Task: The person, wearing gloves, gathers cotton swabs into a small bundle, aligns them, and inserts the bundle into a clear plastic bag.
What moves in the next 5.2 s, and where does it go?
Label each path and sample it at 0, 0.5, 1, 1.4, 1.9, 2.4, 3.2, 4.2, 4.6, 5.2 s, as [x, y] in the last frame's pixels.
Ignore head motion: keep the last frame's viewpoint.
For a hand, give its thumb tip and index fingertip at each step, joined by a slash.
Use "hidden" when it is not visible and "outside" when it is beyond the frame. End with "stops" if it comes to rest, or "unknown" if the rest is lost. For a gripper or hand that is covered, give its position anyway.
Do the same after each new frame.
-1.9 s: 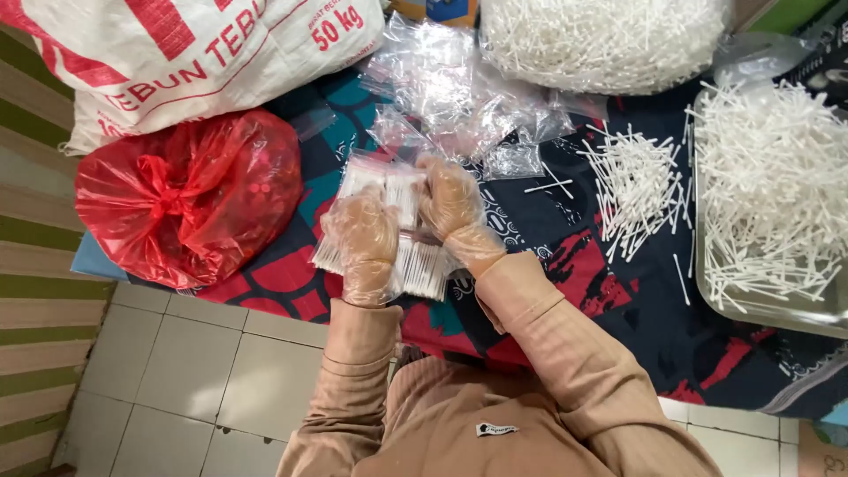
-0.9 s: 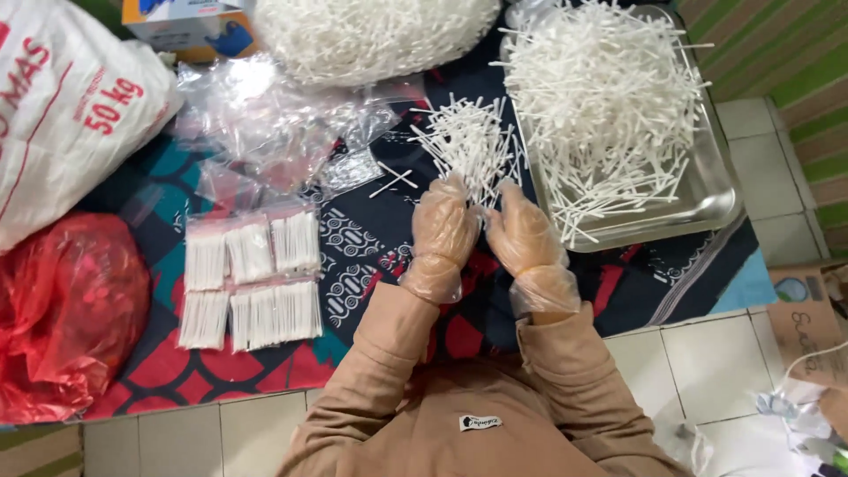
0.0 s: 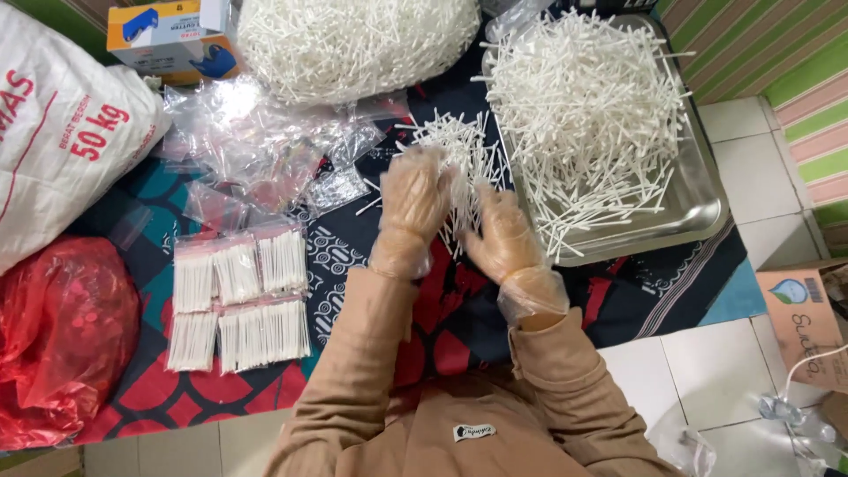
small loose heap of cotton swabs: [457, 170] [467, 168] [457, 180] [455, 189] [446, 214] [432, 258] stops
white cotton swab: hidden hidden hidden hidden hidden [442, 290] [430, 305] hidden hidden hidden
white cotton swab: hidden hidden hidden hidden hidden hidden hidden hidden [484, 259] [459, 310]
left hand: [454, 168]/[444, 160] [469, 134]/[459, 136] [464, 182]/[458, 183] [447, 235]/[441, 210] [441, 265]/[436, 242] [440, 296]/[435, 295] [431, 323]/[425, 331] [448, 279]/[437, 270] [452, 283]/[439, 271] [444, 327]/[443, 327]
right hand: [462, 235]/[476, 192] [449, 241]/[462, 192] [465, 226]/[460, 221] [468, 239]/[464, 232] [477, 258]/[471, 256] [454, 290]/[449, 284] [437, 308]/[437, 286] [465, 271]/[477, 261] [494, 278]/[493, 277] [475, 303]/[472, 304]

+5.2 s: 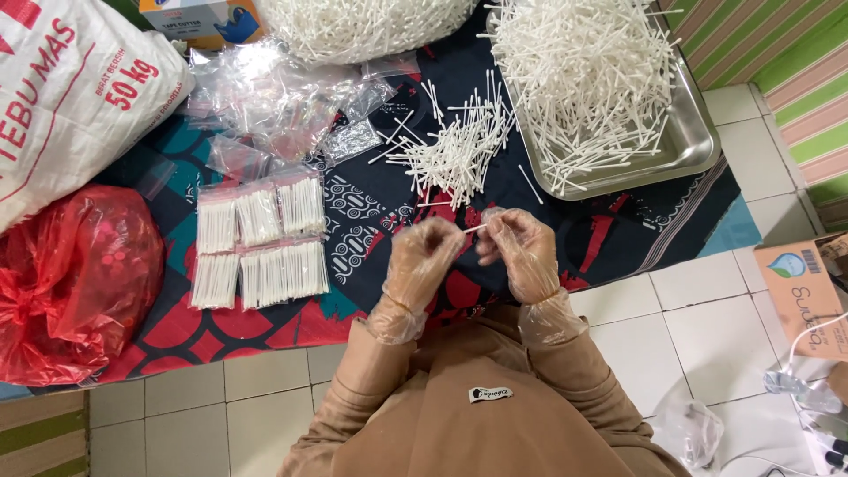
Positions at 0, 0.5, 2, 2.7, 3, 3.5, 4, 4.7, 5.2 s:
white cotton swab: [476, 228] [451, 247] hidden hidden hidden hidden hidden hidden hidden
white cotton swab: hidden hidden hidden hidden hidden [485, 195] [464, 226] [462, 233] hidden
left hand: [463, 240]/[461, 241] [427, 212]/[422, 201] [458, 224]/[450, 203] [455, 183]/[440, 175] [457, 186]/[449, 174] [461, 193]/[444, 174] [458, 235]/[456, 239] [455, 240]/[452, 249] [454, 192]/[430, 178]
right hand: [491, 217]/[488, 223] [451, 223]/[452, 214] [470, 204]/[471, 194] [461, 184]/[473, 182] [467, 174]/[472, 178] [492, 195]/[483, 204] [471, 224]/[471, 221] [464, 239]/[469, 243] [467, 203]/[460, 188]

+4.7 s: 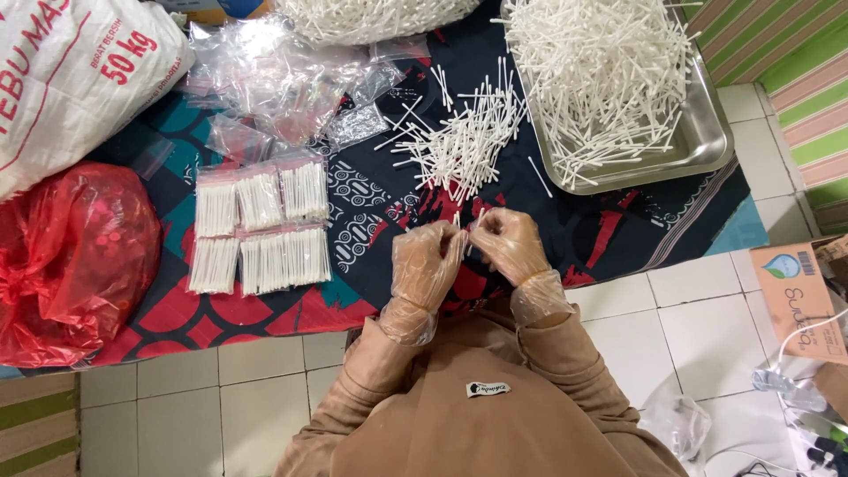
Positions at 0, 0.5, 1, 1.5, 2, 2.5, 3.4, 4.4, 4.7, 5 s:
white cotton swab: hidden hidden hidden hidden hidden hidden hidden [468, 193] [478, 202] [475, 210]
left hand: [464, 233]/[461, 242] [462, 184]/[439, 168] [457, 182]/[438, 170] [449, 182]/[438, 186] [424, 198]/[419, 191] [424, 199]/[430, 197] [457, 239]/[452, 231] [450, 207]/[442, 214] [465, 220]/[462, 222] [455, 216]/[455, 218]
right hand: [472, 232]/[476, 235] [476, 194]/[469, 179] [462, 186]/[456, 170] [465, 191]/[459, 176] [471, 191]/[467, 178] [459, 201]/[459, 184] [477, 221]/[469, 211] [470, 195]/[471, 186] [483, 192]/[485, 195] [485, 210]/[489, 207]

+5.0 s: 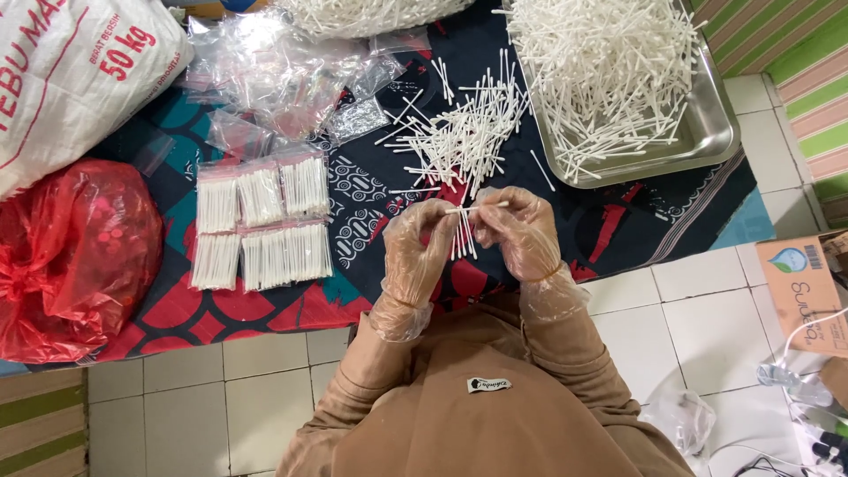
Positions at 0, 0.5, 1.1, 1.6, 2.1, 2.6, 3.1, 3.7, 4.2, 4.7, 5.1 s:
white cotton swab: hidden hidden hidden hidden [517, 155] [502, 179] [479, 196] hidden hidden hidden hidden
white cotton swab: hidden hidden hidden hidden hidden hidden hidden hidden hidden [491, 177] [500, 192]
left hand: [455, 214]/[455, 216] [450, 234]/[443, 235] [471, 177]/[467, 189] [470, 187]/[467, 198] [485, 189]/[474, 180] [491, 190]/[487, 189] [480, 193]/[473, 195] [470, 213]/[459, 212] [462, 199]/[454, 201] [475, 195]/[476, 197] [474, 202]/[471, 197]
right hand: [484, 208]/[489, 205] [481, 231]/[481, 226] [477, 173]/[485, 174] [485, 171]/[490, 171] [516, 153]/[517, 160] [508, 172]/[514, 172] [487, 206]/[489, 201] [483, 236]/[481, 230] [487, 197]/[481, 171] [486, 184]/[486, 182] [493, 194]/[498, 191]

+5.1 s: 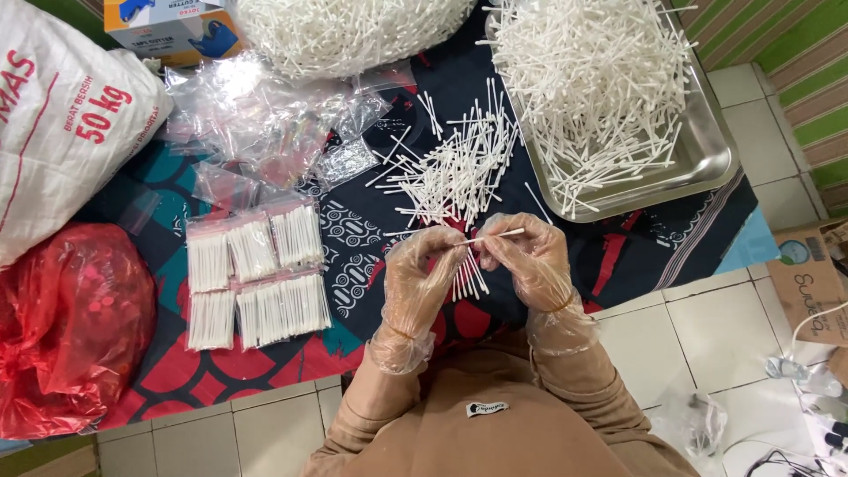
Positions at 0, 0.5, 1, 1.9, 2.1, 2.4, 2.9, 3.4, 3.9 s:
white cotton swab: [493, 236] [476, 250] hidden hidden hidden hidden hidden hidden hidden
white cotton swab: hidden hidden hidden [496, 217] [487, 222] [473, 243] hidden hidden hidden
left hand: [467, 249]/[464, 244] [460, 244]/[454, 240] [451, 219]/[448, 228] [477, 225]/[466, 233] [477, 223]/[471, 225] [469, 224]/[471, 231] [449, 262]/[435, 271] [443, 255]/[432, 263] [457, 259]/[446, 258]
right hand: [486, 238]/[491, 233] [481, 264]/[479, 255] [477, 208]/[477, 205] [515, 229]/[510, 232] [506, 233]/[498, 238] [486, 249]/[477, 247] [508, 240]/[499, 227] [494, 233]/[495, 237] [480, 255]/[477, 250]

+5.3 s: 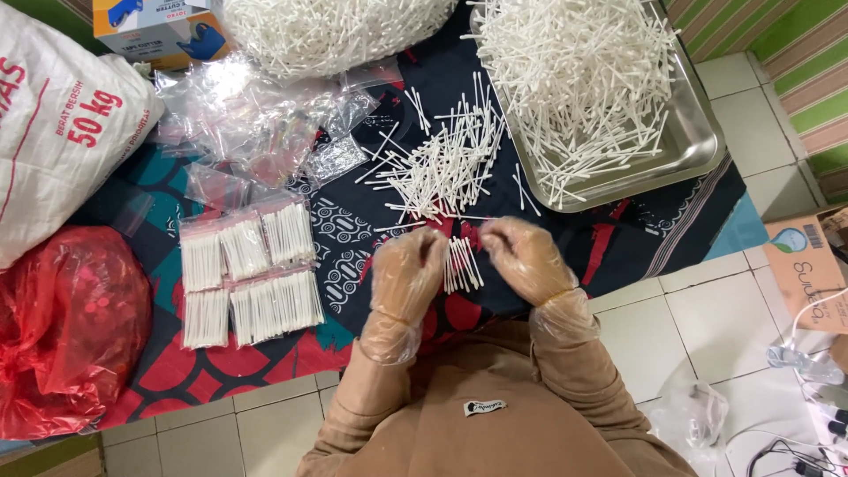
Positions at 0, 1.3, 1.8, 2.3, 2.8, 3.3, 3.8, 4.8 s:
left hand: [446, 239]/[441, 248] [462, 265]/[455, 257] [395, 242]/[389, 239] [432, 247]/[429, 243] [441, 243]/[431, 238] [442, 199]/[425, 188] [441, 209]/[427, 218] [435, 262]/[422, 270]
right hand: [486, 239]/[481, 234] [467, 268]/[462, 261] [457, 246]/[455, 243] [454, 258]/[441, 251] [475, 260]/[475, 250] [464, 190]/[464, 175] [479, 211]/[476, 209] [479, 246]/[475, 238]

